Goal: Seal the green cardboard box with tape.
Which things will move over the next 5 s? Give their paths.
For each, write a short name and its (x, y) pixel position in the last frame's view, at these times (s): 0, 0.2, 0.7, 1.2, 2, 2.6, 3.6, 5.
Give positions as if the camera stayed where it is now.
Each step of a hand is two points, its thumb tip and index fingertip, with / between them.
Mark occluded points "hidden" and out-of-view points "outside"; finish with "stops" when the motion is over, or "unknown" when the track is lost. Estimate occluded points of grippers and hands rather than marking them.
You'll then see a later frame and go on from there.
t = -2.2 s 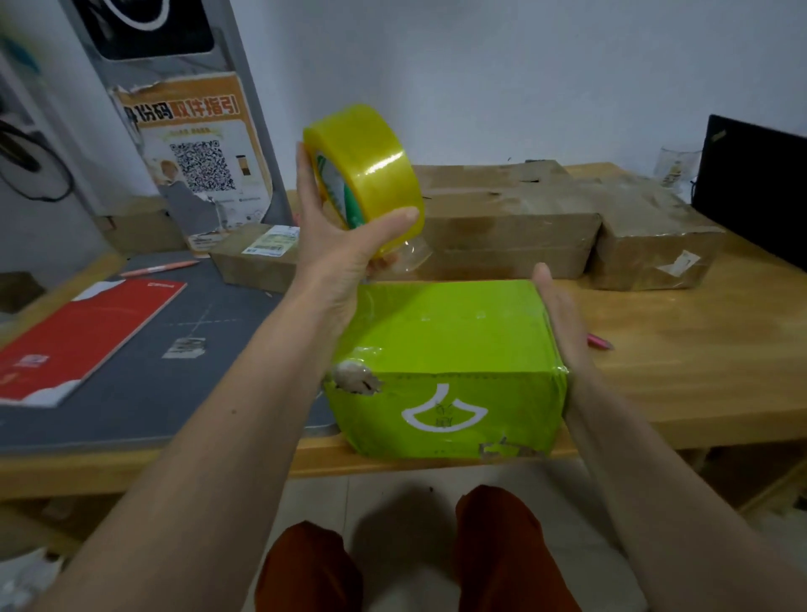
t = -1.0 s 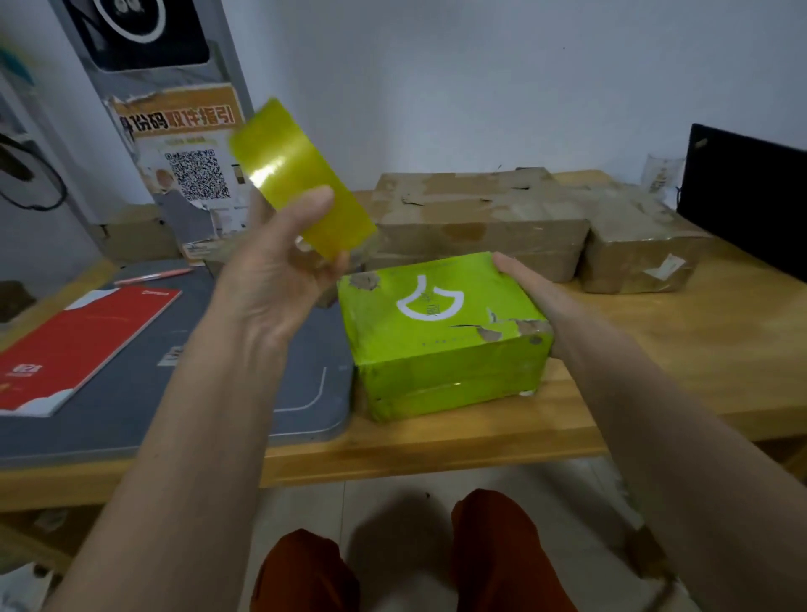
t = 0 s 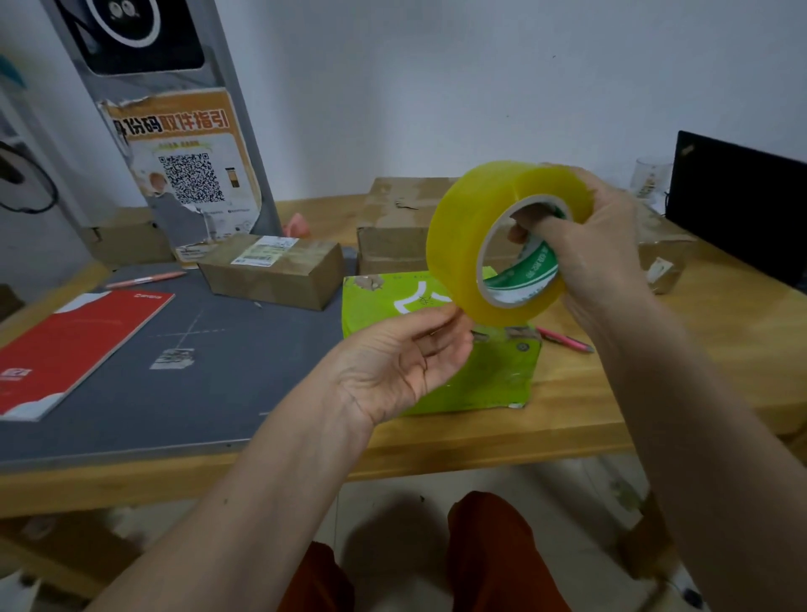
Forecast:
green cardboard box: (441, 343) (441, 343) (441, 343) (441, 343) (440, 334) (450, 328) (446, 333) (409, 302)
roll of yellowish clear tape: (509, 244) (505, 242) (541, 266) (516, 276) (536, 265) (589, 302) (579, 314) (524, 190)
left hand: (459, 321)/(468, 322) (452, 321)/(454, 328) (428, 288)/(412, 316) (399, 308)/(376, 255) (465, 396)/(433, 336) (534, 398)/(496, 309) (457, 350)/(390, 285) (438, 308)/(398, 256)
right hand: (506, 209)/(521, 182) (506, 211)/(521, 168) (555, 248)/(541, 188) (521, 250)/(489, 195) (551, 256)/(552, 248) (582, 307)/(586, 297) (555, 330)/(554, 314) (538, 180)/(537, 175)

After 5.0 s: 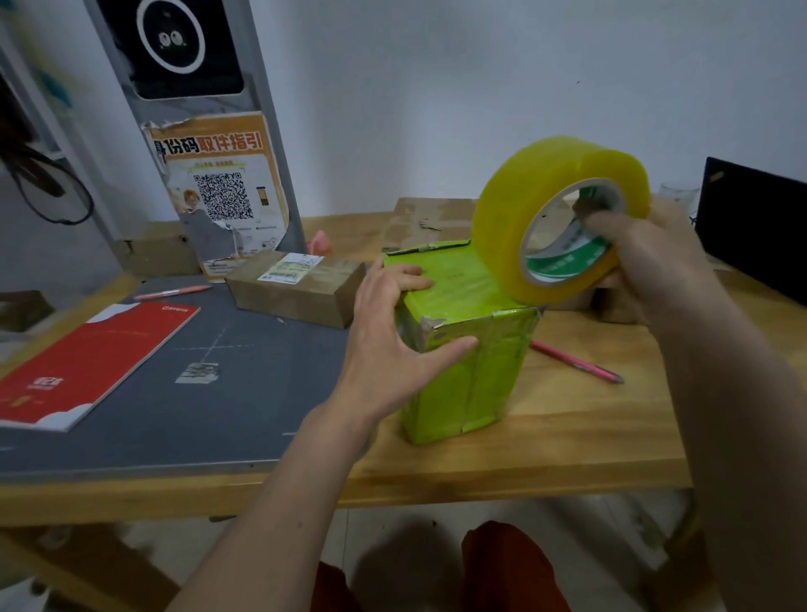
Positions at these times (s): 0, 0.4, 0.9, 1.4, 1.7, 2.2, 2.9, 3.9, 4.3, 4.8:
green cardboard box: (460, 341) (464, 340) (465, 340) (505, 357) (496, 382) (491, 383) (494, 378) (487, 360) (493, 356) (492, 355)
roll of yellowish clear tape: (561, 221) (602, 240) (584, 291) (486, 264) (448, 315) (439, 302) (522, 290) (486, 292) (529, 288) (517, 288)
left hand: (472, 337)/(431, 283) (471, 336)/(426, 285) (503, 346)/(428, 280) (415, 362)/(421, 338) (479, 420)/(426, 327) (462, 383)/(437, 350) (466, 397)/(434, 335) (444, 364)/(438, 345) (448, 365)/(444, 342) (481, 399)/(454, 348)
right hand: (576, 211)/(576, 207) (606, 228)/(605, 214) (584, 288)/(589, 278) (502, 231)/(520, 200) (456, 283)/(472, 258) (452, 274)/(460, 267) (522, 274)/(520, 263) (498, 280)/(506, 267) (535, 278)/(546, 257) (532, 280)/(534, 267)

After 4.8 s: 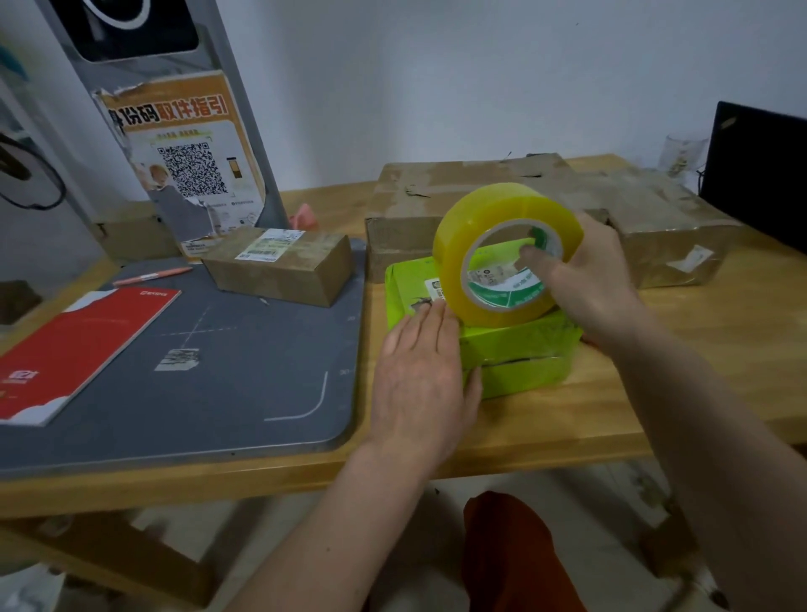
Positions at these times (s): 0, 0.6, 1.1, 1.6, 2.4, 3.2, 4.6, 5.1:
green cardboard box: (482, 328) (486, 323) (486, 319) (469, 324) (470, 324) (431, 284) (421, 311) (424, 310)
roll of yellowish clear tape: (507, 255) (541, 244) (547, 245) (564, 244) (621, 309) (532, 165) (511, 157) (544, 226)
left hand: (470, 376)/(440, 323) (533, 374)/(485, 320) (523, 348)/(485, 273) (524, 331)/(468, 256) (521, 334)/(495, 273) (436, 313)/(368, 268) (477, 273)/(397, 171) (469, 280)/(399, 176)
right hand: (522, 245)/(524, 230) (538, 255)/(549, 232) (552, 244)/(552, 230) (572, 241)/(574, 228) (615, 313)/(623, 301) (523, 186)/(528, 165) (503, 178)/(507, 165) (540, 235)/(535, 232)

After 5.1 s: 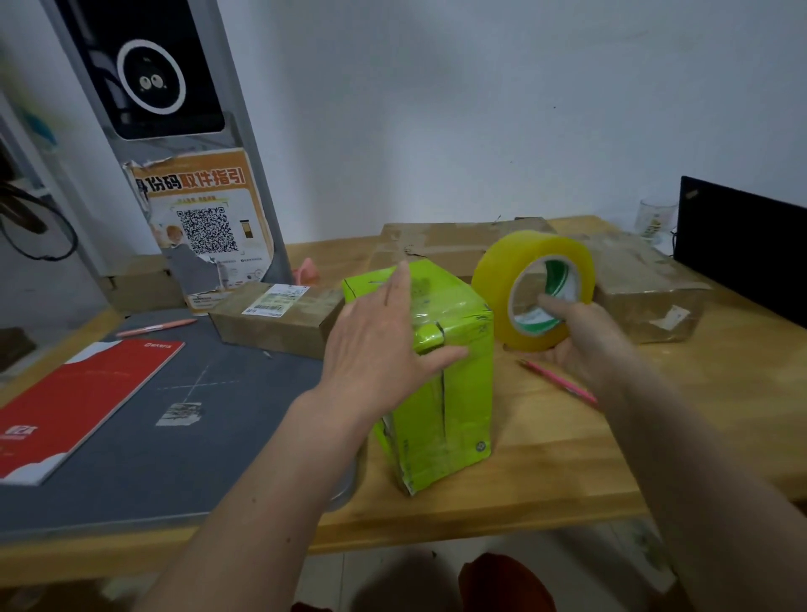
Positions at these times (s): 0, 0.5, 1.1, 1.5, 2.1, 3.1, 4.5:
green cardboard box: (429, 374) (413, 339) (454, 401) (449, 405) (451, 407) (462, 403) (462, 403)
roll of yellowish clear tape: (533, 290) (513, 252) (497, 354) (506, 350) (499, 349) (471, 286) (480, 288)
pink pen-style cutter: (561, 384) (561, 384) (561, 384) (561, 384) (561, 384) (561, 384) (536, 356)
left hand: (467, 344)/(404, 248) (442, 351)/(347, 301) (479, 429)/(425, 325) (445, 397)/(408, 356) (455, 362)/(452, 322) (500, 305)/(455, 263) (502, 310)/(462, 263)
right hand: (530, 298)/(526, 294) (491, 283)/(479, 280) (470, 355)/(469, 345) (463, 348)/(471, 359) (486, 364)/(483, 299) (504, 275)/(508, 249) (566, 356)/(541, 363)

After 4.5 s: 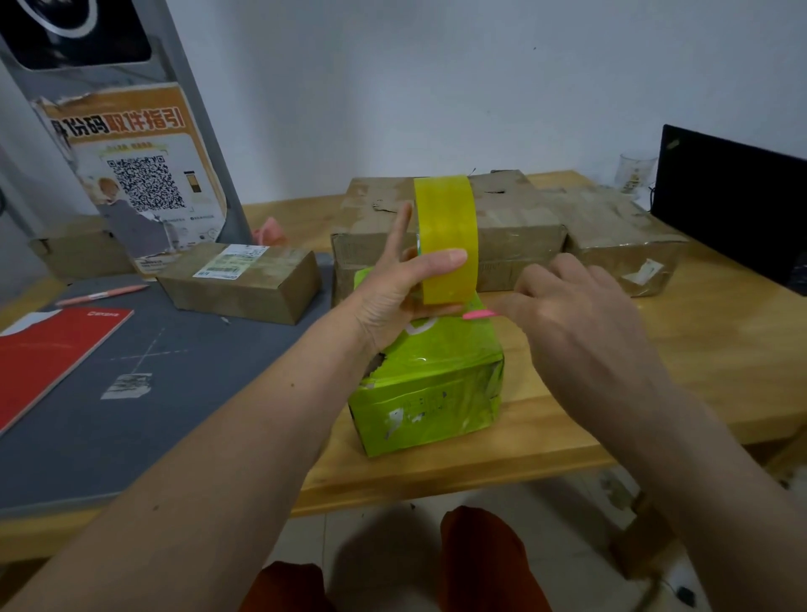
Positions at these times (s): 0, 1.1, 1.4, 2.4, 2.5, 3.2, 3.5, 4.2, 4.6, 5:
green cardboard box: (426, 366) (426, 366) (426, 366) (426, 366) (426, 366) (429, 351) (399, 349) (173, 336) (134, 331) (134, 331)
roll of yellowish clear tape: (446, 240) (432, 237) (435, 235) (416, 226) (412, 226) (297, 244) (252, 298) outside (220, 300) (254, 345)
pink pen-style cutter: (504, 312) (535, 295) (505, 286) (547, 358) stops
left hand: (467, 262)/(429, 214) (464, 245)/(431, 216) (473, 246)/(427, 215) (435, 232)/(405, 208) (436, 230)/(403, 207) (328, 244)/(299, 223) (257, 286)/(273, 266) outside (263, 345)/(162, 267) (274, 373)/(216, 302)
right hand: (534, 310)/(509, 320) (548, 297)/(522, 282) (495, 289)/(477, 288) (484, 357)/(465, 347) (446, 360)/(436, 346) (469, 309)/(456, 310) (436, 341)/(415, 331) (155, 258)/(159, 264) (276, 356)/(264, 319) (273, 407)/(266, 386)

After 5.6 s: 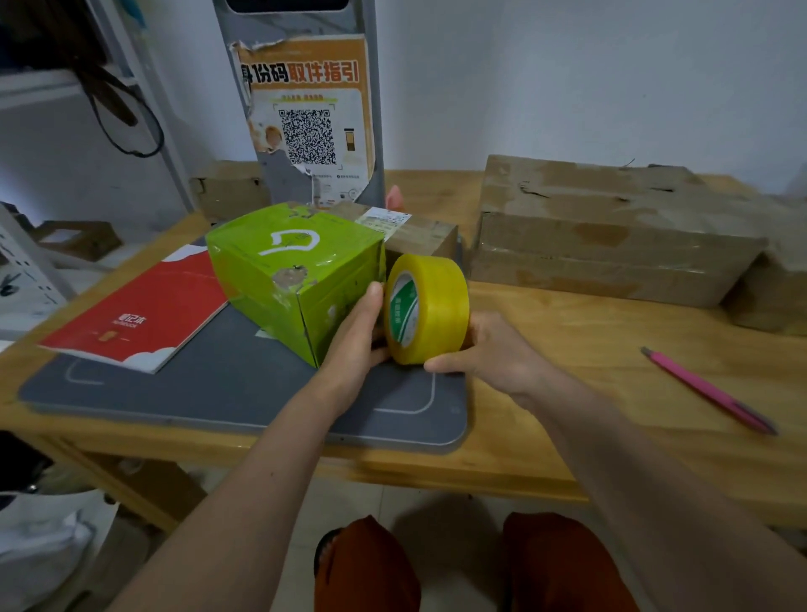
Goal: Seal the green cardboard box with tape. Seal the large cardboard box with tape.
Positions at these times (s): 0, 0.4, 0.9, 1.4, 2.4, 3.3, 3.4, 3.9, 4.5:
roll of yellowish clear tape: (426, 309) (433, 310) (411, 324) (408, 330) stops
pink pen-style cutter: (709, 390) (709, 390) (709, 390) (700, 387) (451, 318) stops
large brown cardboard box: (612, 231) (612, 231) (612, 231) (612, 231) (612, 231) (758, 160) (804, 200) outside (762, 370)
left hand: (382, 272)/(405, 279) (367, 297)/(386, 323) (417, 311)/(398, 298) (557, 339)/(513, 271) (561, 245)/(503, 209) (572, 210)/(525, 215) (593, 243)/(544, 232) (660, 429)/(606, 395) (620, 368)/(548, 346)
right hand: (421, 366)/(418, 336) (418, 368)/(421, 348) (407, 381)/(410, 352) (667, 361)/(677, 354) (616, 263)/(636, 252) outside outside outside outside

